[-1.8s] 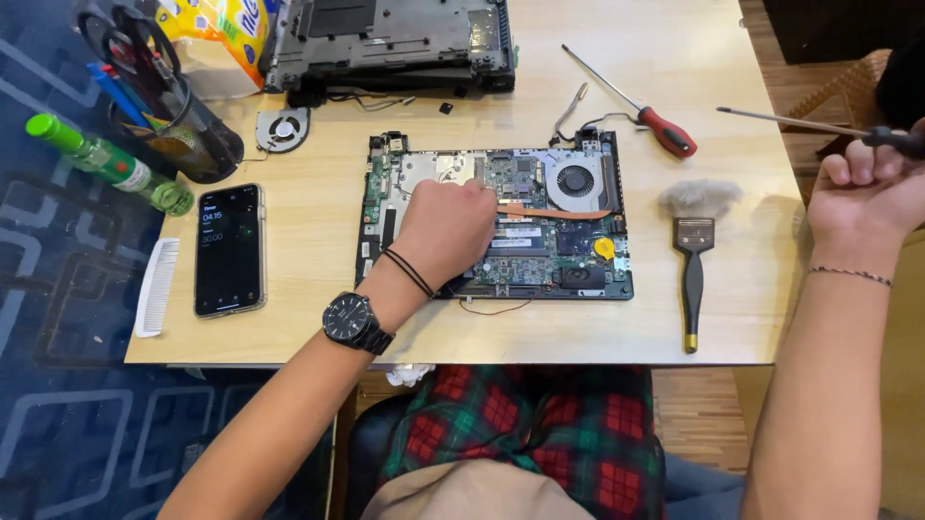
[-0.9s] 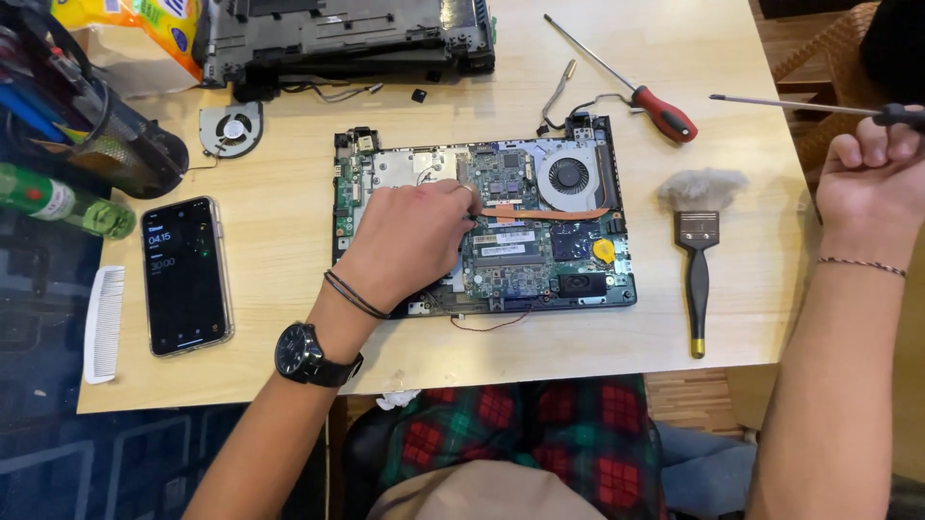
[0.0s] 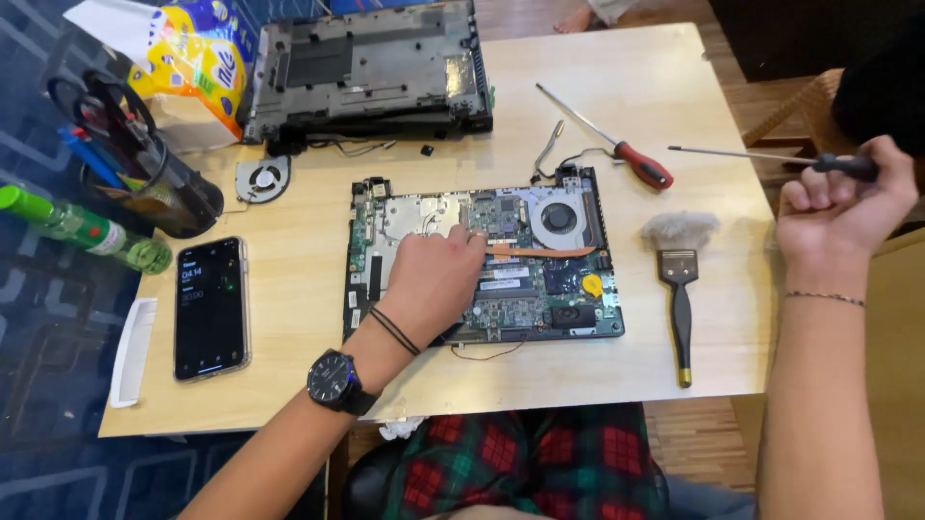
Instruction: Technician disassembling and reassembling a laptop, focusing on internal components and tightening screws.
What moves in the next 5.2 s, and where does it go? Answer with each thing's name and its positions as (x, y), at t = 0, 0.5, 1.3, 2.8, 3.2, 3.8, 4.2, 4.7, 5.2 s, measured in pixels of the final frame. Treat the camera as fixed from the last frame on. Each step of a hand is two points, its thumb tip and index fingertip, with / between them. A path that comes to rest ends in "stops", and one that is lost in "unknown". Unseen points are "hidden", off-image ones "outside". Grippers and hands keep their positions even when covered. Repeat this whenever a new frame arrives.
black-handled screwdriver: (795, 160) (801, 160) (826, 164) hidden (802, 172) (787, 174) (775, 176) (711, 148) (670, 134)
left hand: (461, 260)/(468, 252) (455, 267)/(466, 260) (496, 260)/(475, 256) (464, 262)/(464, 265) (471, 261)/(461, 263) (460, 220)/(450, 219) (481, 160)/(463, 158) (482, 174)/(475, 182) (487, 173)/(478, 181)
right hand: (874, 138)/(863, 172) (880, 143)/(869, 166) (905, 150)/(891, 172) unknown

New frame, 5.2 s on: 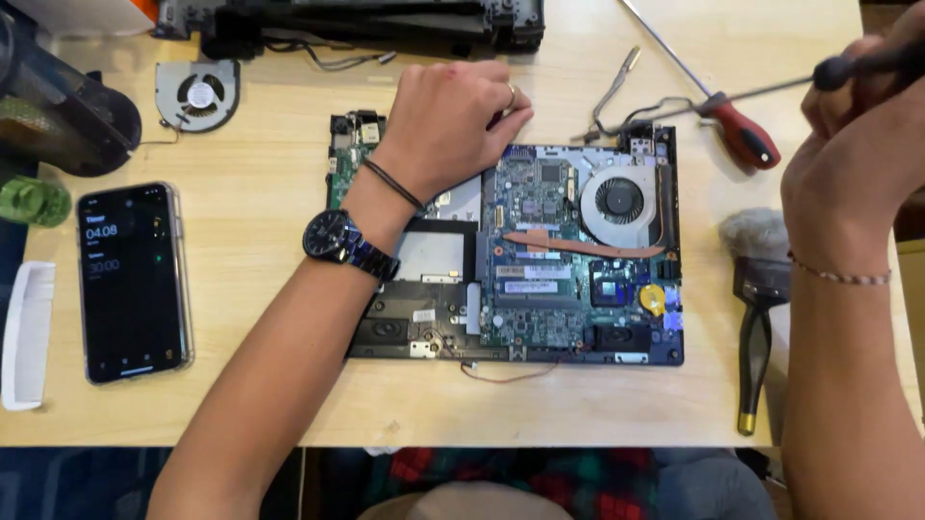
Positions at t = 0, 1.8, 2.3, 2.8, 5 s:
black-handled screwdriver: (802, 81) hidden hidden (692, 19) hidden
left hand: (531, 113)/(515, 123) (557, 80)/(544, 92) (571, 118)/(570, 121) (580, 143)/(571, 136) (582, 143)/(584, 133)

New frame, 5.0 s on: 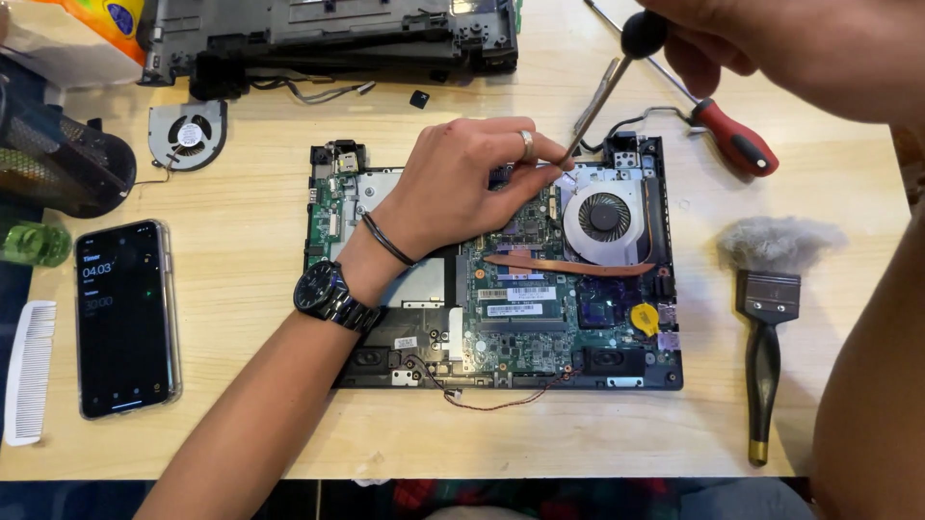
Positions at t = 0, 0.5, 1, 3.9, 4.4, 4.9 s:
black-handled screwdriver: hidden (589, 80) hidden hidden hidden (663, 66)
left hand: (562, 169)/(564, 159) (562, 175)/(554, 174) (573, 168)/(569, 168) (588, 163)/(587, 156) (539, 169)/(587, 125) (557, 182)/(563, 178)

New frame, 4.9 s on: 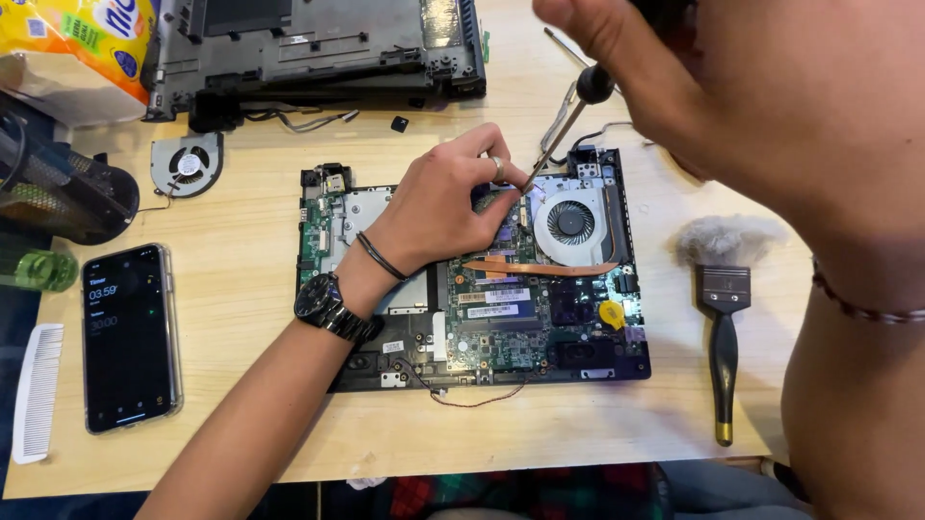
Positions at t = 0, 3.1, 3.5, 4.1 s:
black-handled screwdriver: (587, 94) hidden (522, 52) outside
left hand: (519, 196)/(524, 192) (444, 114)/(444, 140) (451, 83)/(460, 129) (499, 135)/(508, 137)

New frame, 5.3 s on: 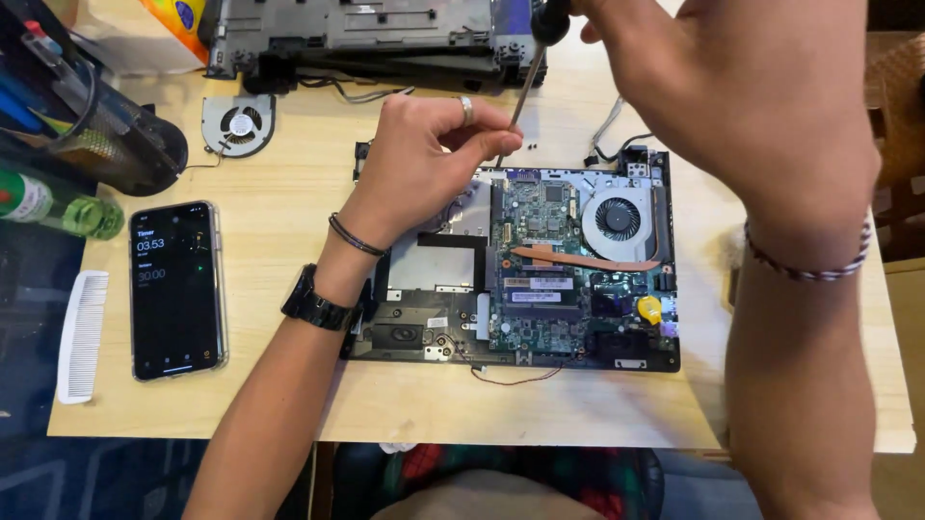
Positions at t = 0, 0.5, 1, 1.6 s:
left hand: (522, 139)/(517, 141) (508, 148)/(503, 161) (513, 151)/(506, 165) (515, 157)/(521, 152)

